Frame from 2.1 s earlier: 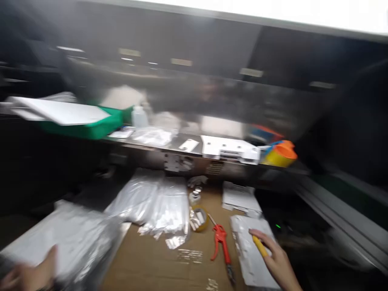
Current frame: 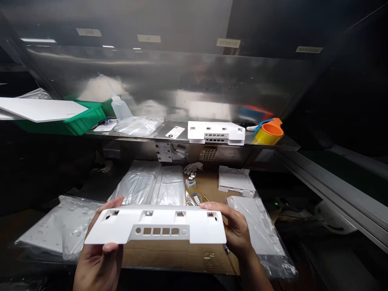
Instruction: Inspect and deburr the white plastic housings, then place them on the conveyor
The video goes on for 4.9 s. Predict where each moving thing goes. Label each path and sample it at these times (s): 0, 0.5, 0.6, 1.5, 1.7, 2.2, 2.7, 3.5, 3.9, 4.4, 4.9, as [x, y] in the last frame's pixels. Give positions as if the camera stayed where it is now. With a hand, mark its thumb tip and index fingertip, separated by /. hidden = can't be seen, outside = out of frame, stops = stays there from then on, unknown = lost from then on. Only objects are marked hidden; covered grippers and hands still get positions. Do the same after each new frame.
white plastic Huawei housing: [156, 225] [167, 222] [169, 222] [181, 213] [178, 202] [174, 209] [170, 212] [166, 222] [164, 223] [149, 223] [77, 251]
left hand: [111, 231]/[118, 203] [123, 232]/[122, 202] [126, 236]/[122, 202] [121, 214]/[139, 208] [116, 233]/[131, 212] [106, 252]/[124, 210] [115, 242]/[129, 211] [140, 227]/[138, 207] [137, 229]/[135, 207] [116, 232]/[115, 212] [62, 266]/[54, 251]
right hand: [210, 218]/[207, 208] [213, 216]/[209, 206] [214, 215]/[210, 205] [223, 229]/[222, 219] [226, 209]/[226, 193] [223, 230]/[216, 213] [222, 236]/[212, 218] [187, 260]/[189, 246] [192, 268]/[194, 257] [209, 206]/[207, 204] [196, 202]/[199, 197]

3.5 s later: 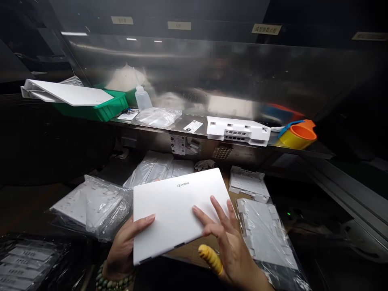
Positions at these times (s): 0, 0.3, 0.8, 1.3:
white plastic Huawei housing: [182, 213] [180, 213] [164, 211] [100, 226]
left hand: [158, 214]/[154, 195] [155, 215]/[151, 194] [136, 215]/[134, 196] [88, 236]/[82, 222]
right hand: [201, 254]/[204, 241] [208, 263]/[211, 253] [221, 204]/[218, 202] [206, 198]/[208, 194]

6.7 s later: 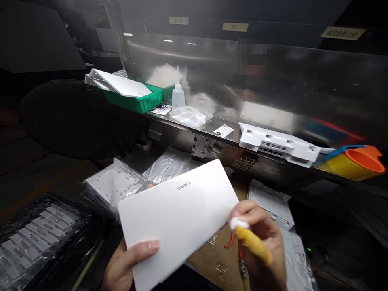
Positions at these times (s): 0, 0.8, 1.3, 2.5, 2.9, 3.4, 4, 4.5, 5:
white plastic Huawei housing: hidden [176, 220] [186, 217] [184, 206] [185, 203] [184, 201] [181, 203] [188, 213] [189, 196]
small white wiping pad: [239, 223] [247, 199] [235, 195] [191, 213] [201, 201] [175, 221] [195, 210] [211, 202] [221, 203]
right hand: [234, 227]/[240, 228] [250, 192]/[241, 193] [235, 199]/[233, 193] [201, 221]/[193, 220] [204, 211]/[198, 211] [191, 222]/[184, 219] [216, 193]/[213, 194] [217, 206]/[209, 203] [207, 228]/[200, 217]

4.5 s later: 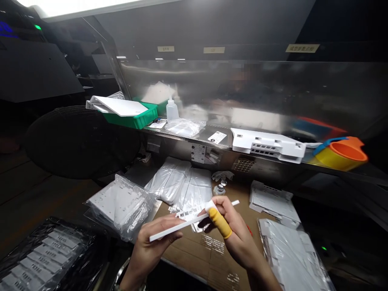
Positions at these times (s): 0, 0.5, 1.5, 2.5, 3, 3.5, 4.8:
white plastic Huawei housing: [189, 220] [190, 203] [178, 205] [188, 226] [193, 227] [181, 235] [174, 197]
small white wiping pad: [210, 206] [220, 207] [236, 208] [234, 189] [209, 211] [217, 200] hidden
left hand: [181, 233]/[183, 222] [169, 203]/[181, 193] [155, 206]/[157, 186] [172, 236]/[159, 203] [191, 229]/[187, 206] [179, 233]/[178, 210] [163, 199]/[161, 197]
right hand: [215, 210]/[208, 208] [209, 233]/[201, 223] [240, 215]/[235, 211] [237, 193]/[232, 189] [216, 218]/[212, 210] [218, 206]/[216, 203] [204, 169]/[201, 175]

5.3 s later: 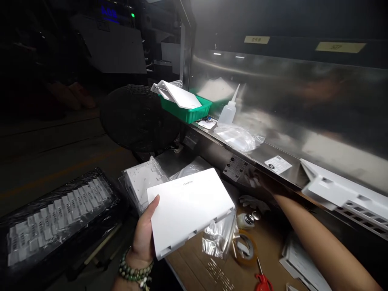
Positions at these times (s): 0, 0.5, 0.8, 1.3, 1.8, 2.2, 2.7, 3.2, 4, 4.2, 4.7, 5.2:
white plastic Huawei housing: [190, 210] [196, 230] [200, 232] [207, 243] [204, 240] [203, 241] [201, 239] [202, 247] [202, 248] [201, 249] [200, 246] [200, 245]
small white wiping pad: hidden hidden [222, 234] [244, 248] [240, 245] [225, 247] [287, 247] [222, 251] [227, 253] [242, 243] [263, 258] [234, 250]
left hand: [160, 198]/[170, 193] [164, 206]/[176, 199] [183, 220]/[184, 209] [192, 232]/[195, 217] [185, 229]/[190, 213] [184, 225]/[190, 210] [172, 212]/[186, 208] [176, 218]/[195, 211] [177, 218]/[194, 211] [177, 218]/[193, 211] [170, 215]/[190, 204] [178, 224]/[190, 210]

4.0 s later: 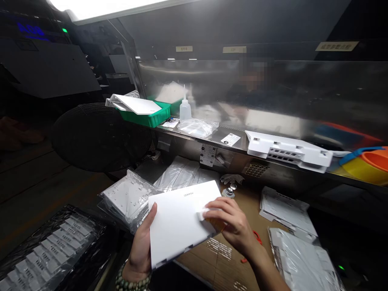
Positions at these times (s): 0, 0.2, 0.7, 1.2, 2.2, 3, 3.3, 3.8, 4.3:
white plastic Huawei housing: [185, 221] [185, 222] [182, 219] [183, 219] [187, 220] [183, 218] [173, 218] [158, 205] [159, 205]
small white wiping pad: [202, 214] [211, 202] [225, 204] [208, 210] [207, 218] [265, 194] [240, 177] [230, 168] [222, 161]
left hand: [157, 206]/[174, 197] [157, 206]/[173, 198] [149, 205]/[168, 193] [158, 210]/[170, 198] [163, 210]/[175, 198] [138, 206]/[161, 193] [135, 205]/[157, 192] [121, 202]/[142, 191] [118, 202]/[140, 188]
right hand: [212, 217]/[202, 216] [220, 210]/[213, 206] [221, 209]/[222, 198] [207, 213]/[211, 203] [209, 216]/[213, 213] [258, 199]/[270, 189] [241, 180]/[243, 176] [221, 159]/[223, 156] [226, 162]/[221, 157]

